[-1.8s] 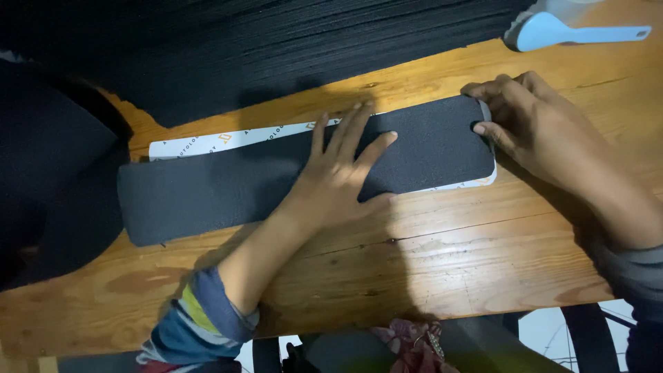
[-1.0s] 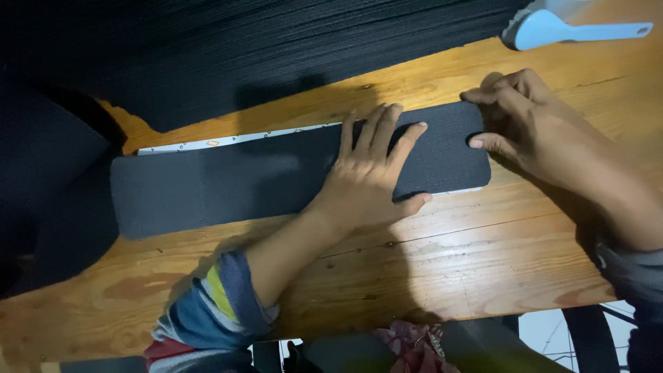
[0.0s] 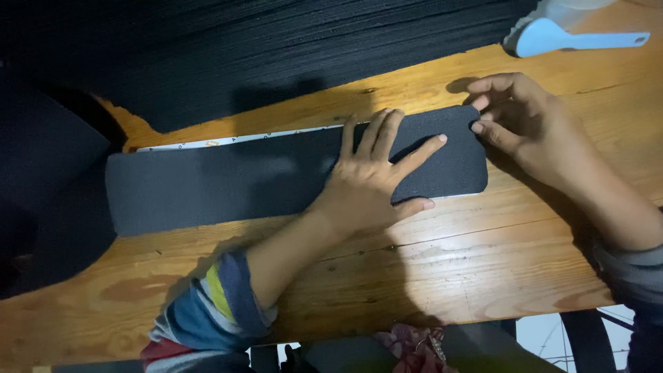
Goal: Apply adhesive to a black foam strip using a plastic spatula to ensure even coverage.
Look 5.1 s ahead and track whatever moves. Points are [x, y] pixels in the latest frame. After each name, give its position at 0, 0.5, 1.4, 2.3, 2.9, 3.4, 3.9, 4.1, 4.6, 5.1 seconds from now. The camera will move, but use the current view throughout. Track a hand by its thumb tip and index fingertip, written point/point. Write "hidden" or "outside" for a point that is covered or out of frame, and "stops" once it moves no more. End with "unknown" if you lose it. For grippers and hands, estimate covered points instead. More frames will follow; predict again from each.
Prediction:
black foam strip: [298, 173] [297, 172] [297, 167] [301, 169] [303, 170] [303, 170] [304, 169] [303, 168] [305, 167] [312, 167]
light blue plastic spatula: [575, 40] [575, 40] [572, 39] [510, 104] [519, 98] [522, 95] [530, 87] [525, 146] [534, 118] [542, 75]
left hand: [430, 202]/[444, 138] [430, 199]/[443, 137] [428, 197]/[441, 140] [424, 189]/[429, 136] [419, 191]/[429, 137] [419, 190]/[429, 137] [419, 190]/[429, 135] [418, 191]/[429, 137] [412, 191]/[431, 136] [422, 190]/[425, 134]
right hand: [477, 128]/[474, 92] [478, 125]/[477, 88] [569, 53]/[572, 42] [509, 115]/[525, 118] [516, 114]/[522, 107] [549, 105]/[540, 96] [562, 74]/[554, 87] [549, 115]/[536, 134] [566, 92]/[547, 113] [578, 61]/[555, 78]

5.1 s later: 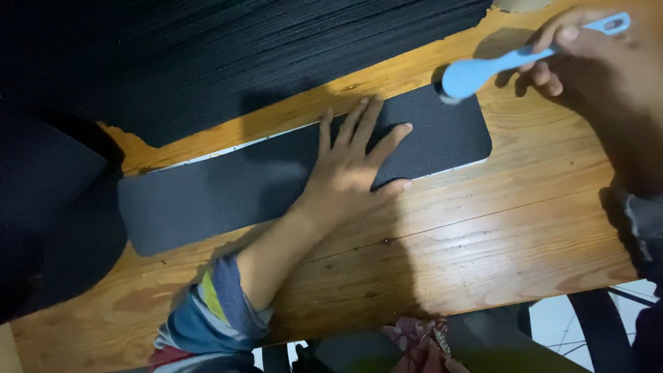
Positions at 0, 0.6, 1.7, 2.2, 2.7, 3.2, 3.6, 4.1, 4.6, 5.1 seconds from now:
black foam strip: [299, 169] [305, 166] [313, 167] [322, 166] [333, 162] [339, 160] [341, 160] [342, 160] [338, 158] [334, 157]
white printed backing strip: [264, 138] [282, 131] [290, 131] [297, 130] [301, 129] [301, 131] [301, 131] [302, 131] [294, 130] [248, 218]
light blue plastic spatula: [523, 57] [537, 94] [532, 63] [519, 73] [517, 79] [517, 79] [517, 83] [519, 84] [522, 88] [519, 94]
left hand: [410, 183]/[408, 127] [405, 185]/[408, 123] [401, 185]/[400, 123] [404, 186]/[399, 123] [407, 186]/[397, 121] [404, 185]/[401, 118] [401, 184]/[400, 118] [403, 185]/[400, 118] [396, 185]/[408, 123] [394, 186]/[407, 127]
right hand: [556, 39]/[535, 59] [566, 67]/[556, 94] [562, 38]/[548, 58] [539, 56]/[529, 81] [537, 64]/[524, 79] [538, 65]/[526, 81] [536, 68]/[526, 83] [539, 67]/[523, 80] [543, 66]/[524, 82] [546, 72]/[526, 90]

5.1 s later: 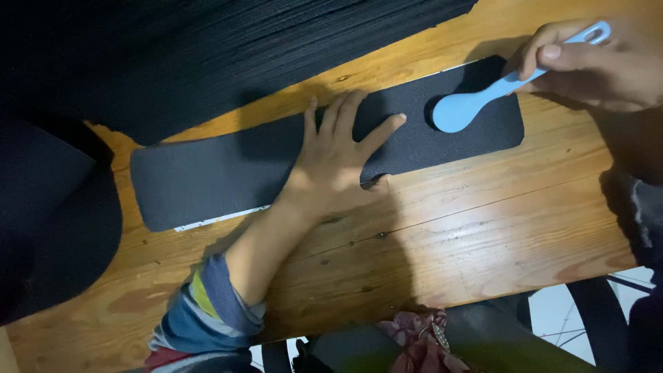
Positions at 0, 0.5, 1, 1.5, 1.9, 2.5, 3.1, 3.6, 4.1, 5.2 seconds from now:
light blue plastic spatula: [515, 81] [511, 85] [533, 69] [481, 72] [507, 94] [520, 36] [551, 54] [538, 95] [526, 92] [522, 41]
right hand: [543, 57]/[522, 76] [539, 63]/[516, 81] [564, 43]/[541, 64] [506, 50]/[493, 62] [526, 62]/[511, 80] [557, 9]/[537, 33] [578, 22]/[559, 46] [557, 53]/[548, 77] [544, 52]/[536, 81] [548, 15]/[545, 40]

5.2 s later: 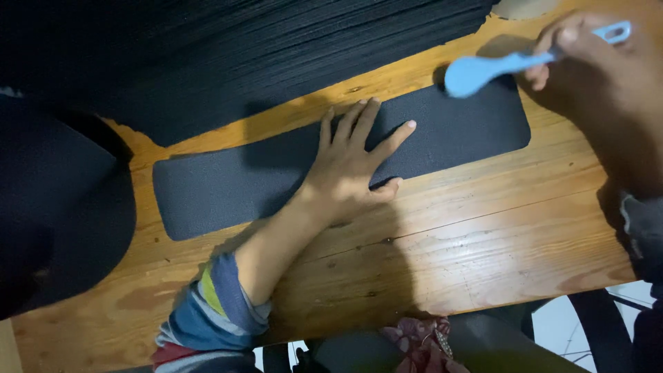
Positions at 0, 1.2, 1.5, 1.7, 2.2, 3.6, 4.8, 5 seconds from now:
black foam strip: [342, 156] [352, 154] [354, 153] [358, 154] [360, 154] [389, 136] [392, 136] [396, 133]
white printed backing strip: hidden [288, 132] [288, 134] [290, 133] [292, 133] [447, 163] [455, 163] [455, 163]
light blue plastic spatula: [528, 61] [501, 102] [496, 109] [498, 89] [489, 82] [496, 67] [464, 128] [481, 56]
left hand: [397, 185]/[412, 126] [400, 183]/[413, 129] [398, 185]/[407, 124] [401, 183]/[399, 122] [403, 182]/[401, 121] [387, 182]/[379, 119] [391, 185]/[382, 117] [393, 183]/[378, 105]
right hand: [552, 38]/[549, 61] [518, 83]/[502, 97] [514, 90]/[499, 104] [523, 70]/[505, 83] [512, 62]/[499, 81] [527, 47]/[510, 65] [484, 93]/[475, 112] [506, 48]/[492, 63]

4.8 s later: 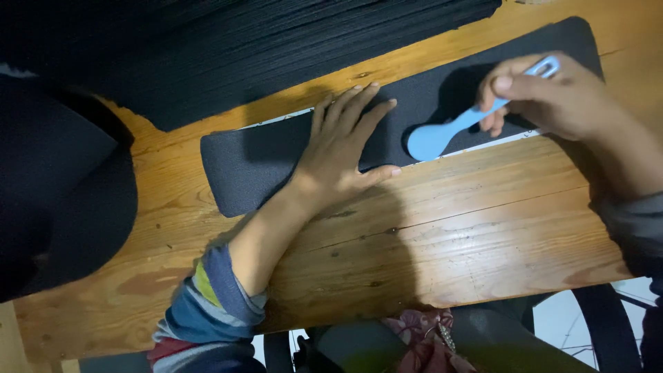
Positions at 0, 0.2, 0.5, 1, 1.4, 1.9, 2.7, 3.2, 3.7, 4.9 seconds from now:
black foam strip: [402, 121] [406, 118] [408, 118] [410, 120] [444, 115] [449, 113] [455, 110] [457, 104] [455, 104] [464, 93]
white printed backing strip: [466, 150] [466, 150] [472, 148] [471, 147] [482, 146] [486, 144] [478, 146] [478, 141] [473, 141] [470, 136]
light blue plastic spatula: [477, 114] [498, 38] [475, 110] [485, 71] [488, 65] [504, 44] [479, 85] [472, 63] [458, 45] [445, 77]
left hand: [399, 172]/[392, 102] [402, 171]/[388, 88] [406, 171]/[388, 87] [411, 169]/[396, 82] [438, 169]/[421, 75] [373, 186]/[357, 114] [356, 183]/[346, 116] [361, 182]/[349, 115] [363, 182]/[350, 115] [310, 155]/[270, 123]
right hand: [499, 77]/[489, 97] [526, 29]/[509, 46] [497, 79]/[488, 101] [509, 48]/[494, 66] [511, 44]/[499, 60] [538, 15]/[521, 36] [507, 62]/[501, 78] [495, 51]/[481, 66] [479, 36]/[476, 49] [468, 54]/[457, 70]

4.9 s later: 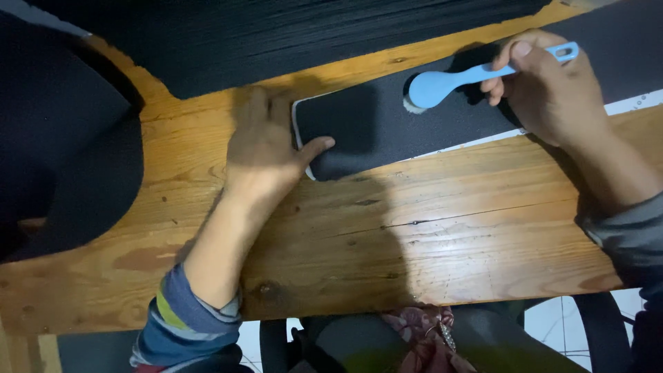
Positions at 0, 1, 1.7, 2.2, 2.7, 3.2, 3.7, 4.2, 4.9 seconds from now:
black foam strip: [502, 91] [517, 87] [527, 82] [529, 82] [533, 79] [531, 87] [530, 88] [526, 87] [466, 101]
white printed backing strip: [502, 136] [502, 137] [568, 113] [564, 115] [547, 121] [525, 36] [521, 38] [530, 32] [471, 49]
light blue plastic spatula: [485, 73] [481, 89] [428, 80] [424, 72] [414, 89] [439, 105] [450, 107] [469, 81] [479, 97]
left hand: [333, 141]/[294, 103] [325, 127]/[318, 98] [326, 128]/[325, 92] [325, 128]/[325, 92] [325, 129]/[326, 95] [314, 130]/[315, 95] [315, 128]/[316, 95] [309, 129]/[312, 99] [263, 128]/[270, 100]
right hand: [513, 51]/[497, 67] [508, 68]/[492, 81] [448, 68]/[434, 78] [439, 63]/[422, 76] [425, 74]/[410, 90] [458, 80]/[449, 102] [473, 78]/[460, 95] [495, 57]/[477, 74] [509, 68]/[492, 84]

